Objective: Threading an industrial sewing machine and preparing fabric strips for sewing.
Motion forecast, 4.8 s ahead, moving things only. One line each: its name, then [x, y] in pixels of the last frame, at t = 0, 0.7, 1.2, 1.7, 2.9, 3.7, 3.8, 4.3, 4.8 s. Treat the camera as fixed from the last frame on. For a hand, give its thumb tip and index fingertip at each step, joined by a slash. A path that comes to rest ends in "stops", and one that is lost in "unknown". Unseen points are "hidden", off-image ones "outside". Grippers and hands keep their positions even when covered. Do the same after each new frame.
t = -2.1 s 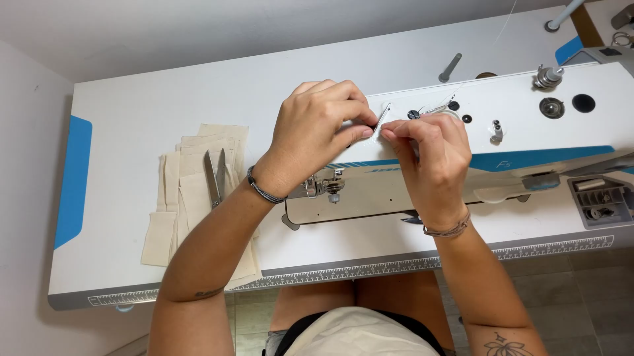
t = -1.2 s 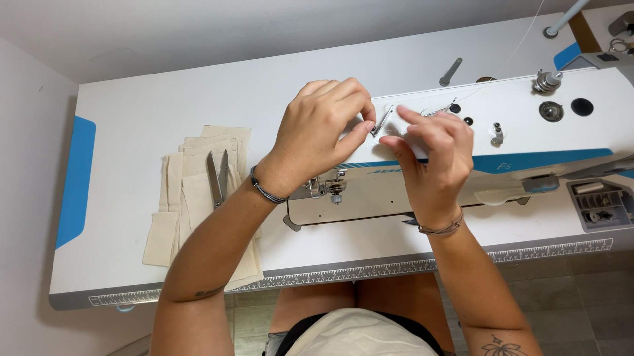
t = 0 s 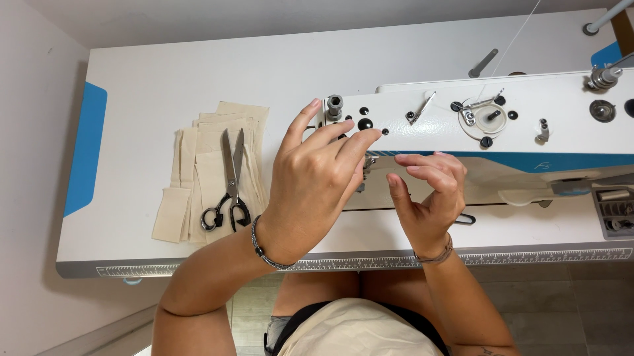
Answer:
white sewing thread: [390, 137] [390, 137] [375, 155] [395, 173] [373, 210] [379, 214] [381, 219] [382, 213] [379, 163]
left hand: [354, 150]/[375, 133] [355, 154]/[373, 139] [355, 150]/[374, 138] [368, 190]/[358, 180] [374, 266]/[375, 258] [380, 226]/[376, 204] [381, 229]/[379, 210] [380, 216]/[378, 212] [346, 166]/[340, 173]
right hand: [394, 173]/[412, 175] [393, 171]/[409, 175] [377, 157]/[379, 152] [469, 192]/[466, 195] [366, 345]/[356, 345] [380, 225]/[408, 208] [387, 233]/[414, 212] [382, 214]/[383, 216] [396, 158]/[392, 161]

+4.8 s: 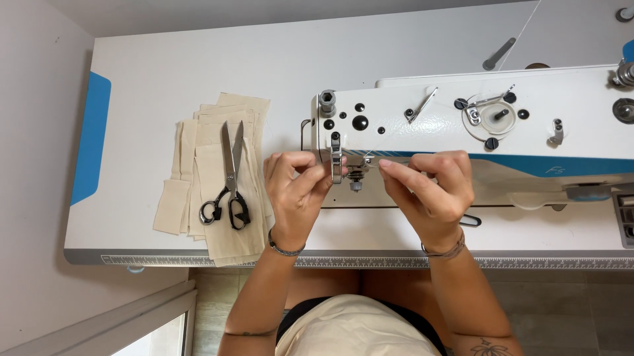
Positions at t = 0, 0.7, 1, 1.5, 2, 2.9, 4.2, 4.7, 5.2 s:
white sewing thread: [372, 164] [369, 162] [367, 162] [362, 163] [345, 179] [355, 207] [352, 208] [357, 204] [366, 212]
left hand: [338, 166]/[333, 172] [358, 166]/[357, 163] [357, 166]/[358, 162] [350, 164]/[341, 165] [338, 175]/[331, 175] [346, 238]/[347, 238] [347, 225]/[349, 223] [354, 228]/[357, 225] [371, 253]/[372, 248]
right hand: [391, 159]/[386, 162] [376, 164]/[379, 167] [374, 164]/[377, 165] [369, 163]/[369, 162] [358, 176]/[356, 186] [355, 245]/[357, 233] [420, 222]/[418, 214] [529, 86]/[508, 84] [591, 41]/[565, 32]

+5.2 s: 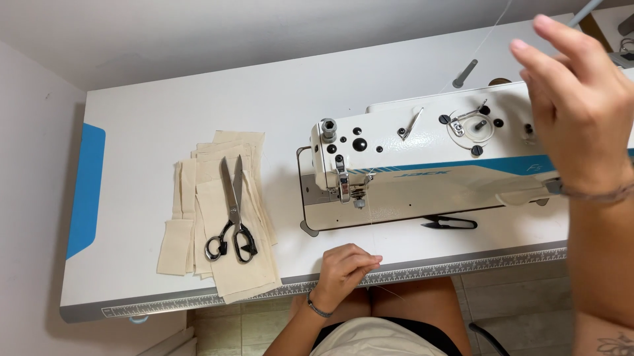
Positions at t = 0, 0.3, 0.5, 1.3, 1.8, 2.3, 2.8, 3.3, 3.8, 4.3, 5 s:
white sewing thread: [369, 225] [373, 225] [367, 208] [355, 193] [355, 193] [349, 190] [348, 199] [352, 203] [345, 208] [352, 211] [374, 202]
left hand: [380, 264]/[381, 259] [387, 274]/[389, 273] [377, 261]/[370, 249] [336, 184]/[333, 189] [334, 186]/[331, 187] [334, 187]/[329, 188] [326, 200]/[328, 196] [343, 207]/[347, 207] [333, 211]/[342, 210] [341, 215]/[354, 212] [367, 209]/[381, 203]
right hand: [538, 56]/[517, 50] [372, 225]/[378, 207] [375, 206]/[372, 200] [375, 195]/[360, 195] [375, 191]/[362, 194] [380, 194]/[356, 193] [397, 212]/[369, 201] [371, 216]/[360, 201] [358, 225]/[349, 201] [392, 221]/[382, 192] [429, 251]/[417, 234]

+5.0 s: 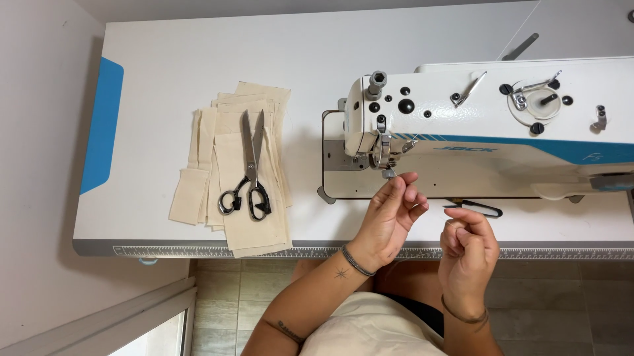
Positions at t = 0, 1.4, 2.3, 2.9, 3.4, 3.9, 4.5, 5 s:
white sewing thread: [408, 176] [404, 174] [395, 178] [404, 174] [381, 174] [374, 171] [392, 165] [385, 169]
left hand: [400, 182]/[415, 178] [404, 169]/[416, 169] [395, 173]/[407, 171] [408, 171]/[418, 170] [379, 173]/[387, 172] [372, 171]/[378, 171] [392, 172]/[394, 165] [377, 174]/[386, 167]
right hand: [459, 233]/[449, 214] [415, 200]/[413, 188] [406, 193]/[403, 186] [406, 195]/[404, 189] [406, 195]/[403, 187] [405, 196]/[403, 189] stops

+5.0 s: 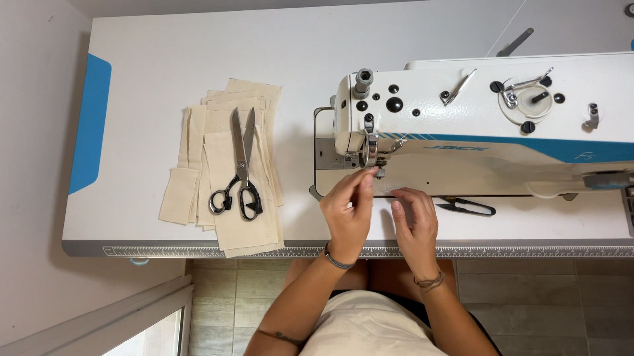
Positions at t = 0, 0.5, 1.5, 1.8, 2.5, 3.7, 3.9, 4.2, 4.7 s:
white sewing thread: [376, 169] [372, 172] [346, 228] [339, 257] [299, 339] [382, 201] [387, 185] [377, 157] [376, 155]
left hand: [368, 174]/[377, 167] [370, 175]/[377, 175] [334, 323]/[322, 319] outside outside/[276, 344] [371, 208]/[370, 212] [343, 168]/[350, 159] [362, 156]/[362, 143] [361, 150]/[353, 142]
right hand: [398, 199]/[393, 192] [396, 198]/[393, 191] [333, 314]/[327, 289] outside [325, 324]/[331, 331] [394, 204]/[401, 205] [396, 179]/[401, 182] [382, 149]/[389, 160] [384, 151]/[387, 161]

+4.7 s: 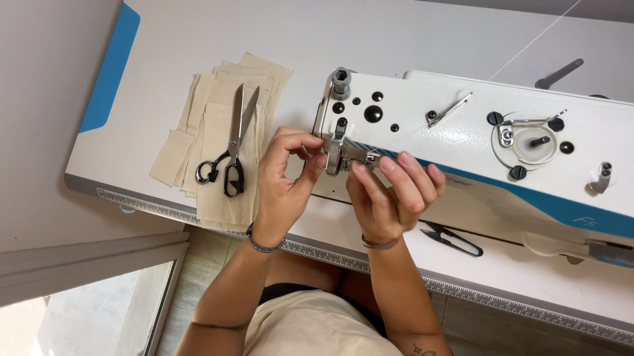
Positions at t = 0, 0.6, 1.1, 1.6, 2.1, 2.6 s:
white sewing thread: [344, 160] [340, 168] [372, 193] [353, 197] stops
left hand: [327, 151]/[320, 140] [330, 166]/[333, 159] [294, 130]/[300, 108] [320, 69]/[311, 100] [354, 72]/[326, 91] [357, 72]/[328, 93]
right hand: [355, 157]/[356, 169] [345, 161]/[351, 169] [382, 198]/[386, 198] [363, 200]/[365, 200] stops

